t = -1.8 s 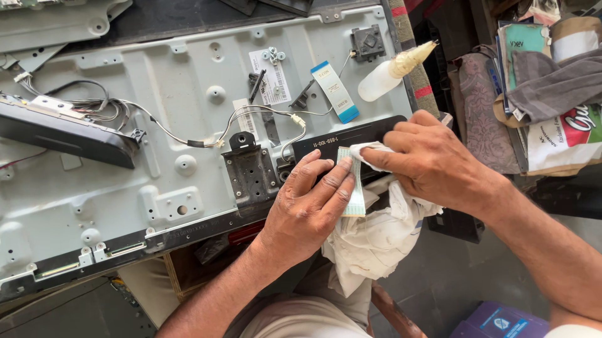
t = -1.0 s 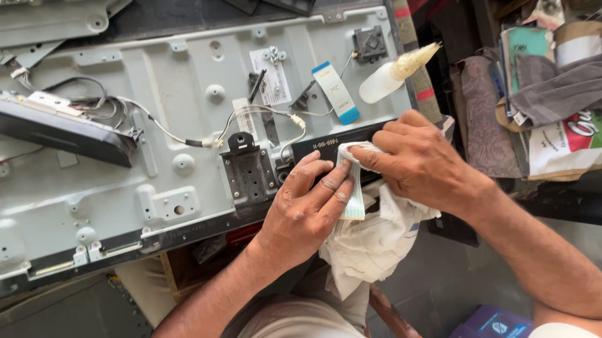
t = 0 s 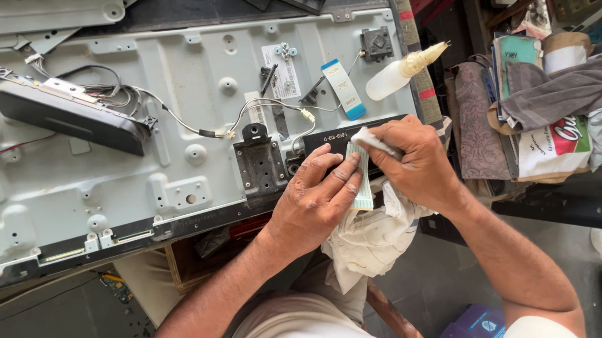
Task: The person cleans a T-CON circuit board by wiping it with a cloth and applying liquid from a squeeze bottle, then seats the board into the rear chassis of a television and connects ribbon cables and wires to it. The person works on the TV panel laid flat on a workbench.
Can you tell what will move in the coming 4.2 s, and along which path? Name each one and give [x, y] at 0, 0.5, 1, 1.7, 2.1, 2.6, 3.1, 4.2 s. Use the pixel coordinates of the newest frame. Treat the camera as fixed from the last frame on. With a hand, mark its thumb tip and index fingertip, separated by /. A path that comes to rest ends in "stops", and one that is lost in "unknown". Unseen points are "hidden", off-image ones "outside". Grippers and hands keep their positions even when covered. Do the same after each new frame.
white cloth with blue stripes: [373, 230] [388, 221] [420, 250] [451, 270] [453, 273] [461, 276] [416, 251] [382, 253]
white ribbon cable with blue ends: [360, 177] [357, 174] [351, 164] [351, 173] [356, 182] [354, 181] [350, 183] [339, 182]
left hand: [343, 191]/[358, 169] [339, 186]/[354, 170] [337, 174]/[350, 162] [332, 191]/[347, 173] [342, 196]/[354, 175] [345, 194]/[354, 172] [337, 195]/[349, 178] [320, 200]/[344, 174]
right hand: [364, 148]/[363, 137] [430, 151]/[431, 143] [482, 270]/[475, 260] [543, 293]/[540, 279] [538, 279]/[537, 268] [529, 268]/[532, 258] [437, 186]/[437, 175] [365, 171]/[356, 154]

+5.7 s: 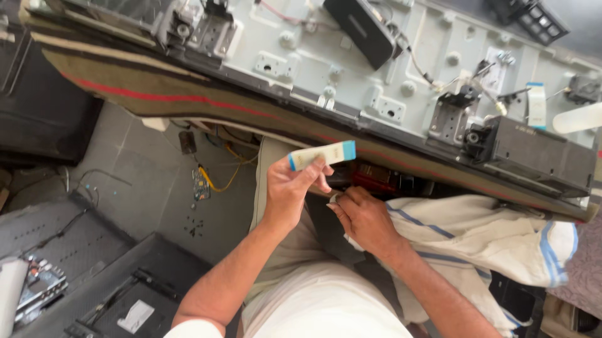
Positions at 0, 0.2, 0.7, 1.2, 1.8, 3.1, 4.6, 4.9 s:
white cloth with blue stripes: [466, 244] [465, 245] [430, 248] stops
white ribbon cable with blue ends: [322, 155] [330, 152] [350, 158] [362, 132] [380, 93] [366, 109] [356, 101] [356, 105]
left hand: [319, 160]/[325, 159] [322, 157]/[332, 157] [341, 155]/[347, 161] [357, 128]/[348, 136] [331, 125]/[337, 107] [330, 133]/[334, 104] [331, 136]/[334, 108] [331, 127]/[333, 102]
right hand: [331, 206]/[339, 203] [342, 209]/[348, 200] [398, 168]/[396, 162] [367, 138]/[366, 137] [377, 101]/[374, 97] [365, 114]/[365, 114] [350, 104]/[348, 110] [349, 107]/[350, 114]

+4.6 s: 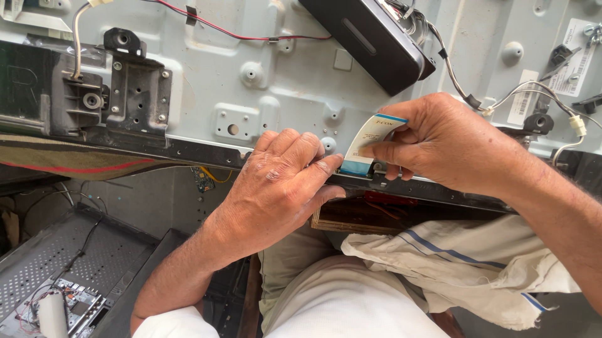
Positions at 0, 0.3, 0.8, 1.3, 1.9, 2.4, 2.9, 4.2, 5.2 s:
left hand: [340, 199]/[339, 161] [338, 190]/[337, 157] [351, 150]/[344, 149] [350, 152]/[334, 157] [346, 157]/[340, 157] [346, 163]/[351, 153] [349, 163]/[340, 157] [351, 162]/[338, 151] [349, 163]/[334, 152]
right hand: [361, 150]/[357, 151] [359, 151]/[361, 152] [356, 150]/[358, 151] [360, 155]/[357, 153] [358, 161]/[373, 166] [358, 164]/[374, 172] [372, 156]/[387, 150] [369, 180]/[385, 168] [371, 179]/[382, 168]

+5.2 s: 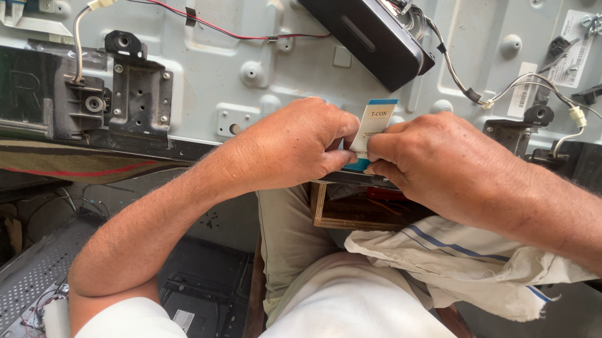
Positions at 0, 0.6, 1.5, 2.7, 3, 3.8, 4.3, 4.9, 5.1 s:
white ribbon cable with blue ends: [370, 133] [369, 132] [369, 131] [355, 140] stops
white ribbon cable with blue ends: hidden hidden hidden outside outside outside [513, 89] [341, 103] [312, 103]
left hand: [351, 159]/[335, 149] [349, 158]/[344, 150] [349, 165]/[340, 140] [352, 137]/[324, 136] [337, 109]/[328, 69] [248, 134]/[248, 105] [247, 141]/[254, 126] [266, 135]/[272, 124] [275, 124]/[278, 124]
right hand: [372, 175]/[383, 164] [368, 173]/[379, 159] [369, 165]/[374, 151] [442, 218]/[447, 201] outside [600, 79]/outside [563, 53]/[585, 28] [346, 106]/[336, 99] [314, 106]/[309, 101]

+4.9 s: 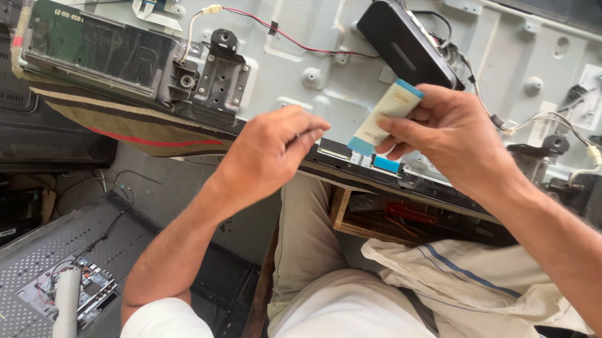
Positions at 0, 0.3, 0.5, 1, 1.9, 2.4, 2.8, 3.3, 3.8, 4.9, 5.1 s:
white ribbon cable with blue ends: [386, 117] [361, 115] [358, 115] [353, 120] [350, 121] [348, 123] [349, 125] [349, 128] [348, 127] [343, 131] [343, 131]
left hand: [319, 134]/[325, 127] [328, 126]/[329, 129] [331, 125]/[331, 128] [335, 128]/[329, 133] [331, 131]/[324, 134] [330, 131]/[324, 134] [329, 132]/[322, 137] [329, 132]/[323, 137] [329, 130]/[321, 133] [305, 169]/[311, 147] [306, 169]/[312, 148]
right hand: [389, 121]/[381, 115] [361, 118]/[357, 115] [358, 118]/[353, 115] [354, 123]/[348, 121] [350, 131]/[347, 127] [346, 142]/[342, 138] [337, 146]/[358, 155] [340, 148]/[347, 149] [333, 148]/[340, 147] [340, 152]/[345, 147] [338, 151]/[344, 148]

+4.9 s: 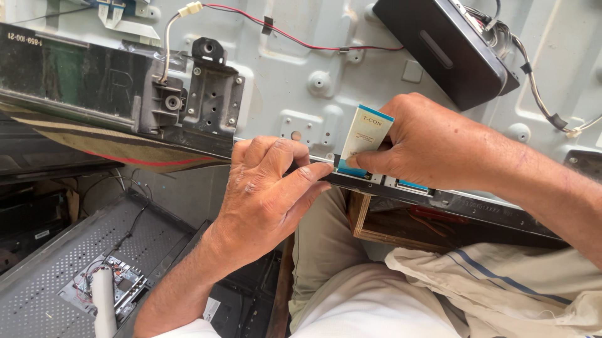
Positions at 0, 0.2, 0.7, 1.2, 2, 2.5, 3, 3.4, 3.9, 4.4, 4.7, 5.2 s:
left hand: [322, 189]/[328, 168] [323, 188]/[329, 168] [326, 190]/[332, 168] [328, 193]/[333, 170] [329, 191]/[331, 173] [329, 192]/[330, 173] [328, 192]/[333, 175] [334, 198]/[346, 176] [337, 193]/[346, 176] [336, 193]/[346, 179] [339, 196]/[344, 177] [323, 155]/[322, 134]
right hand: [361, 166]/[367, 157] [359, 166]/[366, 158] [353, 165]/[357, 156] [361, 166]/[370, 160] [354, 165]/[376, 166] [356, 166]/[373, 165] [348, 168]/[365, 165] [350, 168]/[362, 161] [362, 166]/[366, 160] [362, 167]/[392, 173] [361, 167]/[378, 171] [366, 164]/[368, 162]

